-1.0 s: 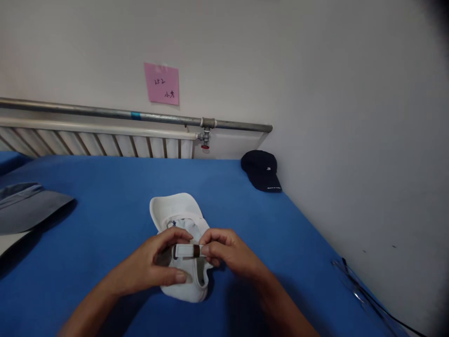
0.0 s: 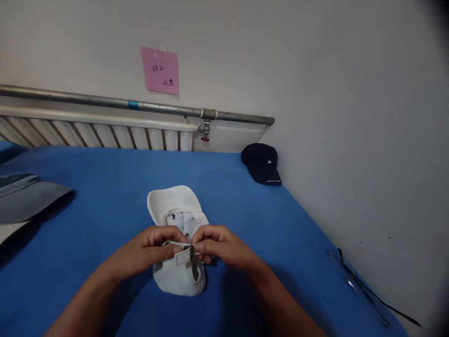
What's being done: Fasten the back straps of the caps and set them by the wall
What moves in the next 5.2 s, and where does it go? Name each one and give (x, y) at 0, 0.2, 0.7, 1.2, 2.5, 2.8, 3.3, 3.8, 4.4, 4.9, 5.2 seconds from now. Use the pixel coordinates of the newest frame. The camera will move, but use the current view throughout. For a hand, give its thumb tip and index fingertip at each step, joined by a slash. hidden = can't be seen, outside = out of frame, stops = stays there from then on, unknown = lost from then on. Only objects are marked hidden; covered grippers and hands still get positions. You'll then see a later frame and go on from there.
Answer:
left hand: (184, 248)/(187, 252) (187, 246)/(184, 253) (188, 248)/(182, 252) (172, 237)/(170, 244) (174, 272)/(177, 268) (178, 263)/(178, 263) (183, 245)/(189, 240) (186, 241)/(184, 225) (186, 244)/(183, 228) stops
right hand: (195, 247)/(195, 248) (193, 248)/(194, 249) (195, 251)/(195, 243) (207, 246)/(199, 236) (192, 251)/(192, 251) (193, 257)/(189, 259) (198, 250)/(193, 255) (194, 240)/(194, 246) (193, 241)/(191, 248) stops

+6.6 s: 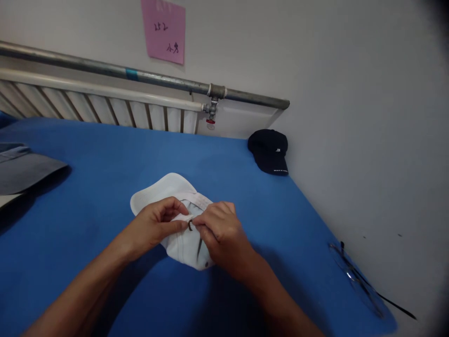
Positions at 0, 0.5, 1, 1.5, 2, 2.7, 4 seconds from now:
white baseball cap: (178, 220) (180, 222) (181, 224) (178, 227) (179, 235) (179, 231) (181, 239)
left hand: (190, 223)/(184, 215) (187, 222)/(181, 214) (178, 223)/(176, 210) (179, 227)/(180, 217) (173, 241)/(182, 227) (190, 237)/(191, 238) (166, 232)/(173, 235)
right hand: (200, 221)/(193, 229) (203, 215)/(197, 213) (213, 222)/(202, 219) (197, 236)/(192, 221) (197, 240)/(196, 242) (192, 253)/(195, 244) (213, 242)/(213, 239)

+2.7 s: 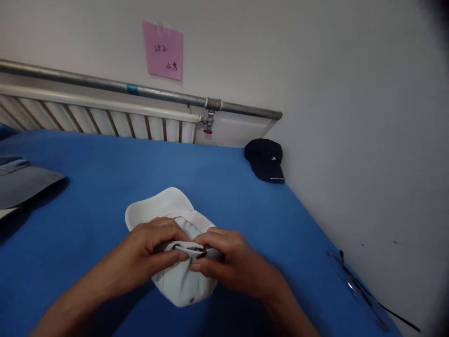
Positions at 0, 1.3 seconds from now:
left hand: (188, 250)/(189, 251) (163, 246)/(171, 248)
right hand: (190, 267)/(193, 257) (211, 255)/(211, 252)

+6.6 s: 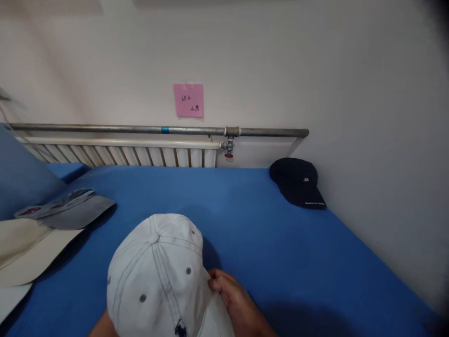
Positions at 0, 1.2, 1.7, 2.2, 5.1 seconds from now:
white baseball cap: hidden (209, 276) (223, 266) (218, 266) (241, 292)

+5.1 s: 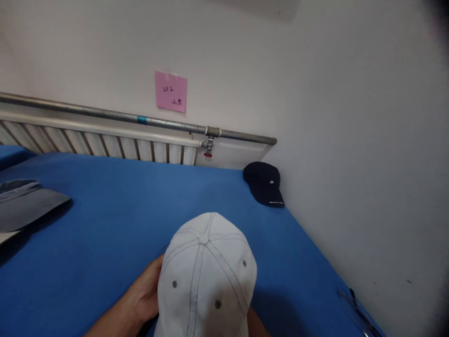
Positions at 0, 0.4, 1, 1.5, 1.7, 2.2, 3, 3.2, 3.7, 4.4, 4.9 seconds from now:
white baseball cap: (206, 286) (179, 268) (190, 266) (199, 261) (179, 250) (161, 215) (185, 226) (198, 221) (183, 225) (171, 239) (177, 254)
left hand: (189, 253)/(202, 251) (164, 245)/(175, 229) (164, 235)/(172, 232) (171, 256)/(172, 240) (153, 238)/(156, 221) (137, 224)/(135, 201) (147, 234)/(155, 214) (138, 221)/(132, 210) (141, 212)/(146, 207) (135, 228)/(136, 204) (149, 232)/(147, 211)

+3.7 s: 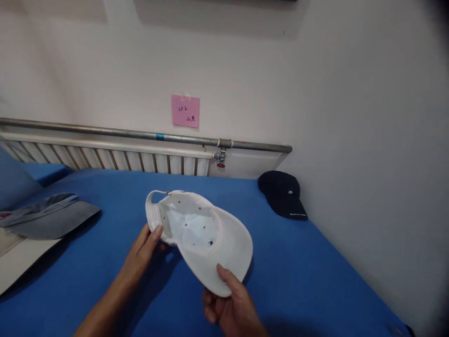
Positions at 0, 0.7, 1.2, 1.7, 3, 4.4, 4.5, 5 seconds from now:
white baseball cap: (202, 238) (190, 252) (197, 268) (201, 294) (191, 280) (213, 277) (217, 274) (193, 264)
left hand: (163, 224)/(166, 219) (156, 240)/(157, 216) (170, 243)/(167, 223) (183, 264)/(190, 243) (165, 235)/(164, 238) (186, 261)/(186, 243) (211, 309)/(214, 266) (182, 277)/(195, 244)
right hand: (218, 260)/(205, 267) (210, 276)/(197, 275) (231, 252)/(230, 241) (221, 239)/(218, 229) (220, 244)/(221, 226) (246, 233)/(236, 227) (241, 237)/(234, 230) (241, 254)/(231, 244)

